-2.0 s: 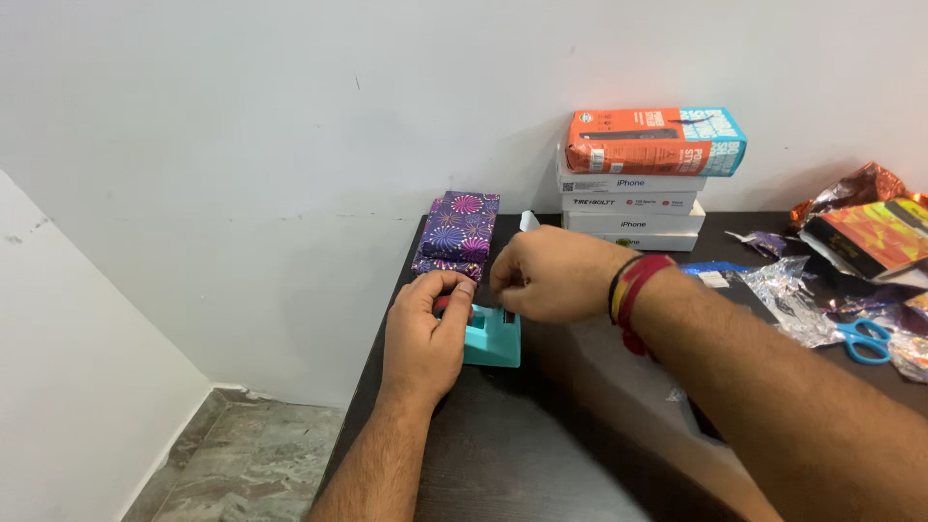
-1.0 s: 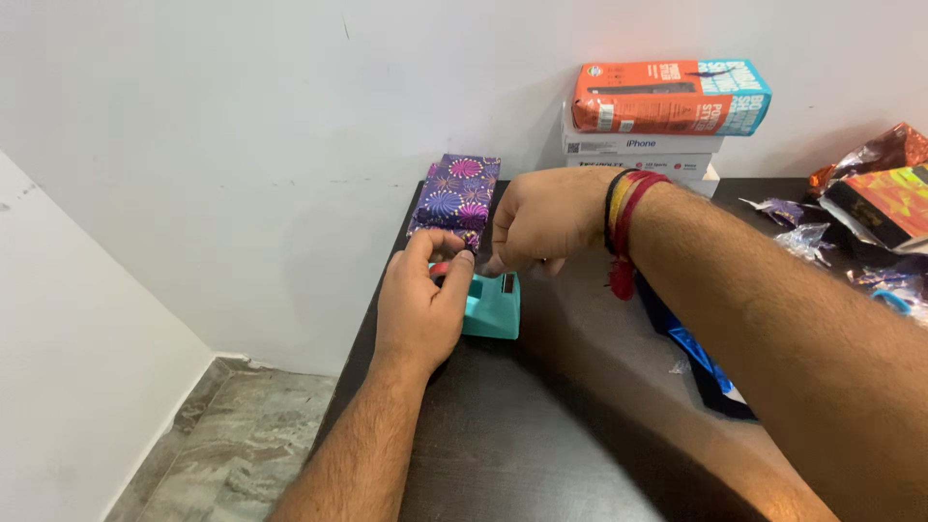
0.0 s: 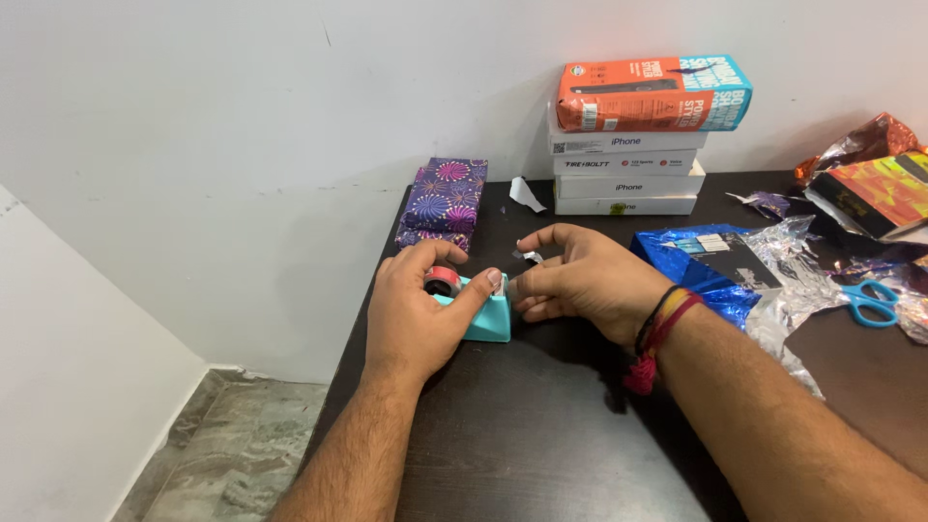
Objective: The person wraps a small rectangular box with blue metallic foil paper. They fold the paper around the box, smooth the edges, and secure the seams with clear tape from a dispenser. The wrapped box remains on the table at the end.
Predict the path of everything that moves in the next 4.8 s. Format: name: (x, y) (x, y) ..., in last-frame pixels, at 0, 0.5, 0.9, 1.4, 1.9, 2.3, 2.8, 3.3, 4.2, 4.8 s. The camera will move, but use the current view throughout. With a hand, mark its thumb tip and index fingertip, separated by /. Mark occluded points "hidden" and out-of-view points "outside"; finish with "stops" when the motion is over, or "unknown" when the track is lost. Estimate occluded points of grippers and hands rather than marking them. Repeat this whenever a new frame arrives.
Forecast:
small black box in blue foil paper: (721, 270) (721, 270) (721, 270) (734, 284) (729, 287) (717, 291) (726, 279) (743, 277) (729, 275) (729, 275)
teal tape dispenser: (473, 310) (469, 314) (442, 316) (442, 316) (442, 316) (442, 316) (442, 316) (442, 316) (454, 310) (470, 308)
piece of clear tape: (509, 286) (553, 227) (709, 225) (704, 253) (693, 247) (682, 255) (684, 261) (699, 257) hidden hidden
left hand: (496, 278)/(463, 263) (472, 258)/(453, 242) (652, 262)/(639, 211) (697, 279)/(672, 225) (713, 280)/(676, 241) (709, 280)/(673, 242) (707, 280)/(674, 238) (710, 283)/(674, 243) (445, 243)/(440, 238) (452, 243)/(447, 248)
right hand: (514, 285)/(521, 251) (587, 220)/(583, 179) (718, 211)/(693, 174) (730, 235)/(687, 191) (691, 236)/(666, 191) (692, 257)/(668, 189) (689, 264)/(720, 174) (703, 254)/(733, 168) (594, 305)/(580, 291) (486, 271)/(483, 278)

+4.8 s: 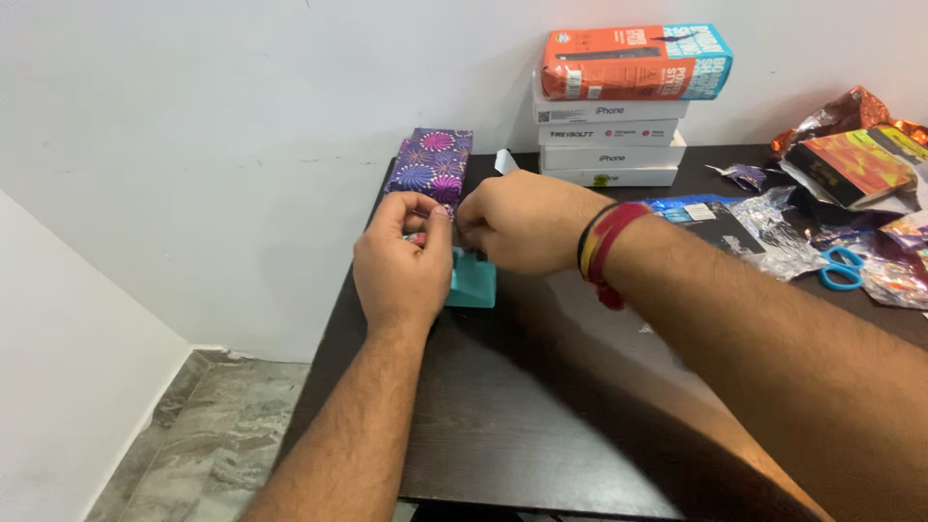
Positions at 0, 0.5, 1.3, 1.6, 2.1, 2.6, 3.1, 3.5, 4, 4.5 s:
small black box in blue foil paper: (703, 235) (703, 235) (703, 235) (703, 235) (703, 235) (736, 241) (744, 237) (752, 241) (739, 236) (731, 241)
teal tape dispenser: (461, 278) (460, 280) (460, 279) (463, 282) (464, 280) (442, 276) stops
piece of clear tape: hidden hidden (494, 253) (495, 262) (610, 187) (756, 254) (750, 259) (754, 261) (757, 240) (711, 242)
left hand: (442, 212)/(437, 217) (438, 208)/(432, 218) (486, 236)/(454, 238) (490, 239)/(455, 241) (465, 207)/(455, 206) (678, 213)/(684, 208) (688, 230)/(696, 213) (699, 254)/(693, 234) (710, 281)/(696, 237) (705, 279)/(690, 234)
right hand: (477, 239)/(474, 247) (483, 237)/(483, 243) (501, 252)/(501, 218) (502, 266)/(505, 227) (641, 180)/(629, 147) (751, 273)/(750, 144) (747, 281)/(729, 136) (753, 291)/(731, 135) (767, 250)/(743, 140) (722, 242)/(696, 163)

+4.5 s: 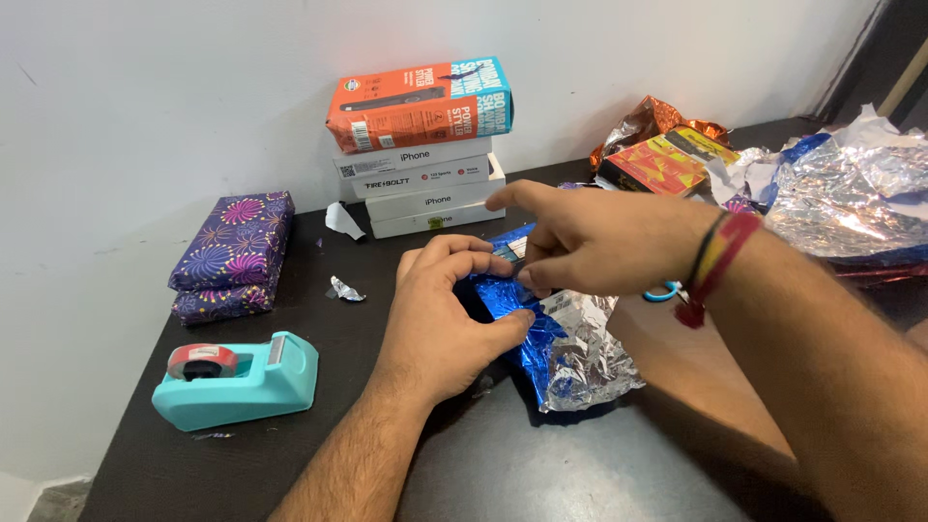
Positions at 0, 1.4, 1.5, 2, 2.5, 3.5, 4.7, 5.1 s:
small black box in blue foil paper: (519, 290) (533, 280) (533, 282) (533, 276) (544, 276) stops
left hand: (523, 324)/(504, 278) (521, 308)/(513, 273) (511, 307)/(519, 274) (516, 331)/(517, 279) (502, 337)/(520, 278) (495, 324)/(523, 278) (521, 328)/(522, 285) (515, 323)/(528, 277)
right hand: (527, 284)/(497, 203) (564, 326)/(560, 311) (555, 324)/(545, 306) (563, 328)/(575, 299) (539, 368)/(548, 325) (541, 337)/(572, 286) (549, 333)/(578, 249) (553, 350)/(552, 266)

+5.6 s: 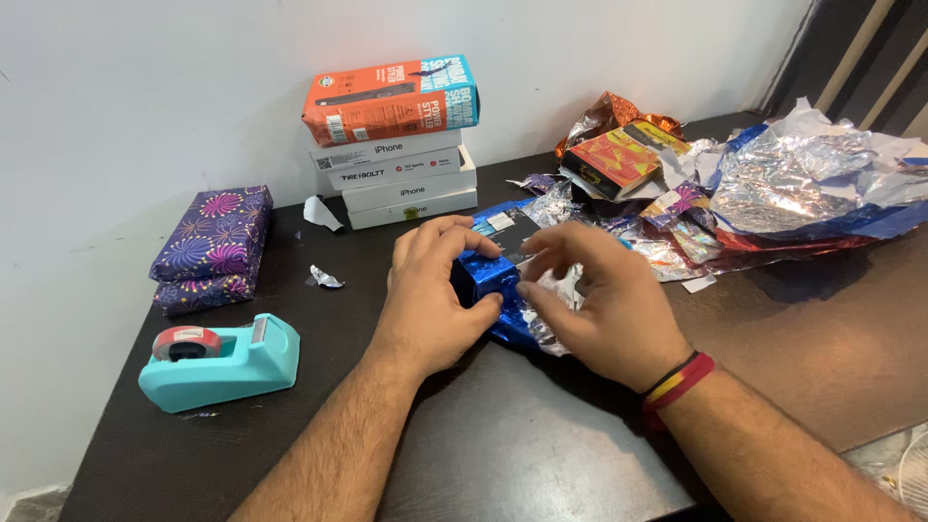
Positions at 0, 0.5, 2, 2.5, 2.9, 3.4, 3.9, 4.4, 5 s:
small black box in blue foil paper: (503, 252) (507, 254) (471, 245) (471, 245) (471, 245) (471, 245) (471, 245) (471, 245) (486, 252)
teal tape dispenser: (219, 365) (219, 365) (249, 339) (256, 338) (258, 337) (255, 337) (257, 341) (221, 345) (221, 345)
piece of clear tape: hidden hidden hidden hidden (258, 295) (283, 303) (314, 293) (539, 257) (514, 278)
left hand: (495, 303)/(492, 255) (484, 304)/(483, 253) (172, 281)/(186, 269) (189, 276)/(211, 269) (204, 275)/(216, 266) (266, 283)/(250, 289) (253, 282)/(240, 291) (386, 274)/(383, 260) (487, 285)/(493, 245)
right hand: (522, 292)/(527, 246) (543, 294)/(551, 263) (255, 310)/(254, 306) (270, 295)/(272, 308) (246, 288)/(278, 299) (283, 296)/(297, 281) (320, 269)/(330, 257) (545, 230)/(530, 210) (525, 267)/(511, 223)

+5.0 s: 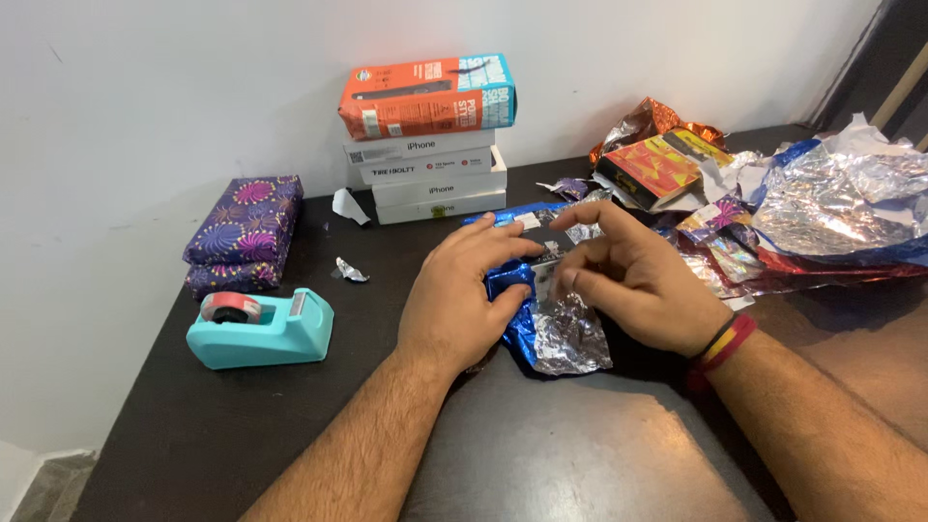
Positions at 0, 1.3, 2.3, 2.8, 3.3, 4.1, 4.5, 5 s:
piece of clear tape: (557, 287) (538, 281) hidden hidden hidden hidden hidden hidden
left hand: (527, 292)/(535, 251) (518, 289)/(535, 250) (518, 288)/(532, 249) (513, 276)/(522, 220) (500, 278)/(496, 249) (508, 310)/(526, 295) (514, 311)/(523, 302) (525, 314)/(533, 304)
right hand: (569, 277)/(556, 230) (544, 294)/(555, 239) (557, 288)/(576, 226) (583, 271)/(581, 260) (526, 334)/(504, 313) (542, 322)/(551, 304) (553, 342)/(562, 341) (561, 345)/(554, 328)

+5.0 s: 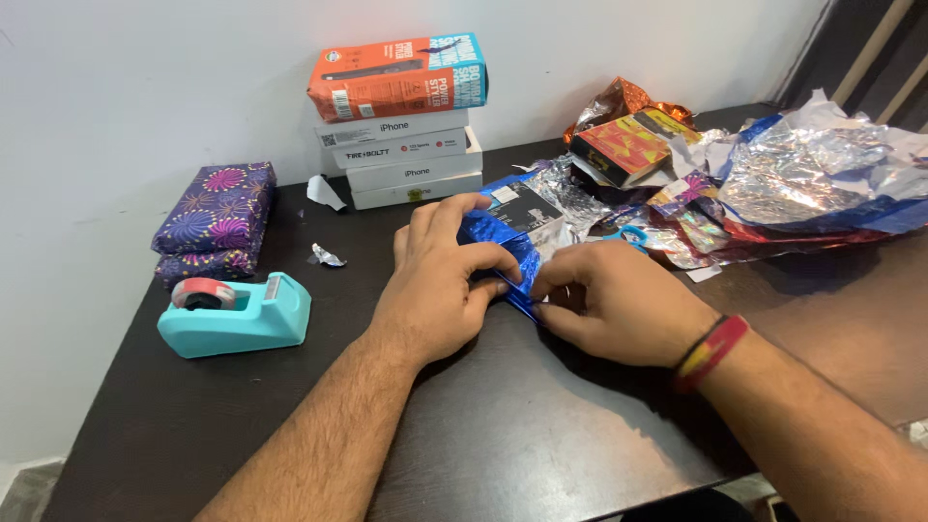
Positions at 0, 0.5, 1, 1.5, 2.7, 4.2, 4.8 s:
small black box in blue foil paper: (513, 225) (513, 223) (521, 225) (533, 235) (518, 242) (505, 240) (490, 231)
left hand: (506, 291)/(513, 280) (509, 298)/(514, 286) (527, 304)/(522, 227) (525, 287)/(513, 233) (518, 263)/(489, 250) (509, 284)/(505, 234) (493, 278)/(484, 232)
right hand: (540, 319)/(534, 303) (553, 328)/(540, 304) (560, 268)/(552, 248) (561, 279)/(552, 243) (536, 244)/(541, 244) (544, 268)/(535, 219) (548, 279)/(551, 256)

